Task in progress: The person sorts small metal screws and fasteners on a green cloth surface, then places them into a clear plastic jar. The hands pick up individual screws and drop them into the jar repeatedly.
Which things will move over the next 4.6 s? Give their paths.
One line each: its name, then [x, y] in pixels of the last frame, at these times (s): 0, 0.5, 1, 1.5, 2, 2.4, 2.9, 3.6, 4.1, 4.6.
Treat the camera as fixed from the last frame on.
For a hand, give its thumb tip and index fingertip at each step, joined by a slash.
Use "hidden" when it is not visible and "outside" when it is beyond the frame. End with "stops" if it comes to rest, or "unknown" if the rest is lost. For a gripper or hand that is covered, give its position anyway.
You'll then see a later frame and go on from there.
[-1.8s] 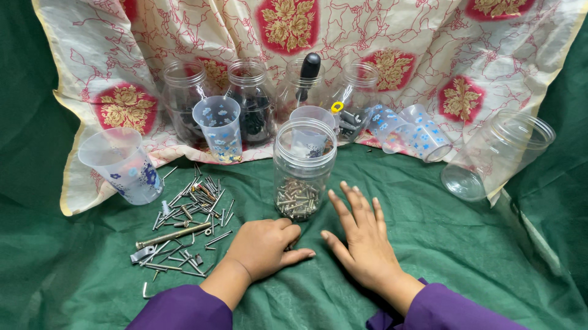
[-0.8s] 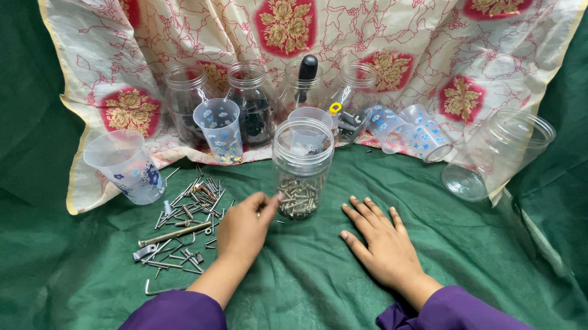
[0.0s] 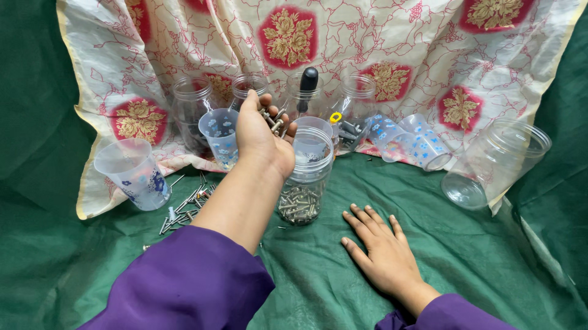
clear plastic jar of short screws: [304, 180] [304, 180] [304, 176] [267, 131] [268, 142] stops
clear wide-mouth plastic jar: [494, 164] [494, 164] [494, 164] [494, 164] [494, 164] [488, 159] [409, 163] [324, 177] [316, 180] [316, 180]
long brass-colored bolt: [179, 239] [179, 239] [179, 239] [179, 239] [179, 239] [179, 239] [179, 239] hidden hidden [231, 211]
pile of mixed screws and hex keys: [188, 208] [188, 208] [188, 208] [188, 208] [188, 208] [188, 208] [188, 208] [188, 208] [177, 234] [196, 234]
left hand: [251, 93]/[267, 102] [291, 99]/[293, 106] [329, 186]/[278, 144] [294, 141]/[243, 106] [288, 153]/[235, 117] [292, 183]/[249, 148] [301, 230]/[282, 191] [210, 237]/[204, 221] [215, 238]/[213, 228] [228, 176]/[230, 172]

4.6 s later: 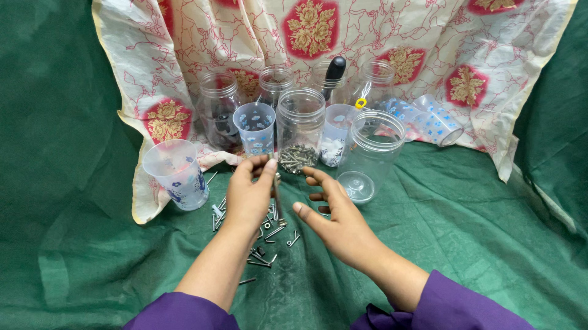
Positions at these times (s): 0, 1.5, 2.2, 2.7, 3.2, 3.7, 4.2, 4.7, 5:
clear wide-mouth plastic jar: [369, 158] [379, 150] [366, 152] stops
long brass-colored bolt: [277, 195] [388, 154] [353, 170] stops
pile of mixed screws and hex keys: [257, 229] [257, 229] [257, 229] [264, 207] [258, 216] [269, 208] [241, 218] [254, 215] [254, 215]
left hand: [273, 162]/[271, 158] [375, 134]/[352, 106] [257, 179]/[225, 159] [290, 210]/[267, 178] [267, 188]/[234, 165] [280, 232]/[264, 186] [239, 230]/[223, 193] [234, 226]/[222, 195] unknown
right hand: [297, 206]/[305, 167] [387, 135]/[373, 124] [308, 236]/[300, 201] [308, 237]/[301, 205] [307, 236]/[301, 205] [294, 224]/[288, 197] [262, 231]/[251, 210] [288, 210]/[276, 211] [289, 207]/[279, 202]

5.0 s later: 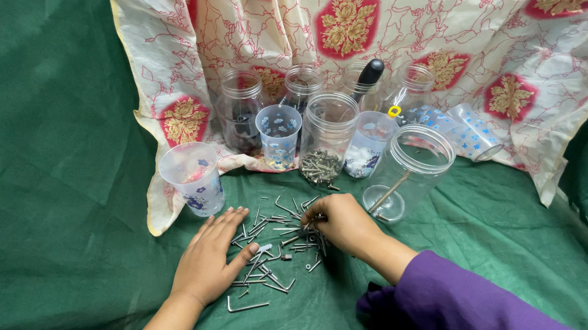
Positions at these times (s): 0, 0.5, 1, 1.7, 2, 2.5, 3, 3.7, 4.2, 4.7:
pile of mixed screws and hex keys: [279, 243] [279, 243] [279, 243] [279, 243] [299, 235] [301, 239] [302, 231] [312, 225] [303, 238] [314, 237]
small bunch of hex keys and nails: [313, 222] [390, 133] [423, 142] [400, 184] [387, 209] stops
bunch of fasteners with metal bracket and hex key: hidden hidden hidden hidden hidden hidden hidden hidden [302, 240] [375, 134]
right hand: [317, 227]/[305, 221] [405, 134]/[396, 121] [427, 144]/[421, 132] [314, 184]/[301, 166] [234, 287]/[228, 230] [234, 320]/[222, 279] [264, 277]/[257, 260] [298, 264]/[285, 251] [306, 236]/[296, 227] [372, 140]/[364, 129]

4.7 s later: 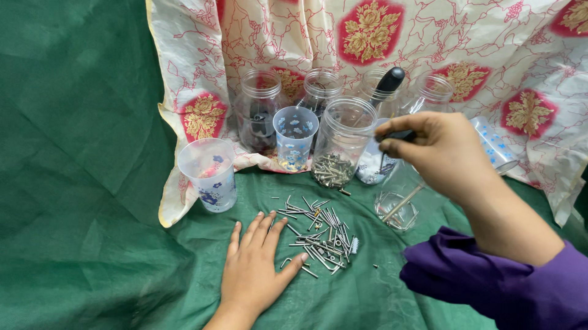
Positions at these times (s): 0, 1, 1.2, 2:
bunch of fasteners with metal bracket and hex key: [390, 140] [457, 120] [469, 119] [398, 217]
right hand: [386, 146]/[380, 135] [457, 120]/[455, 106] [467, 120]/[466, 106] [416, 137]/[410, 120]

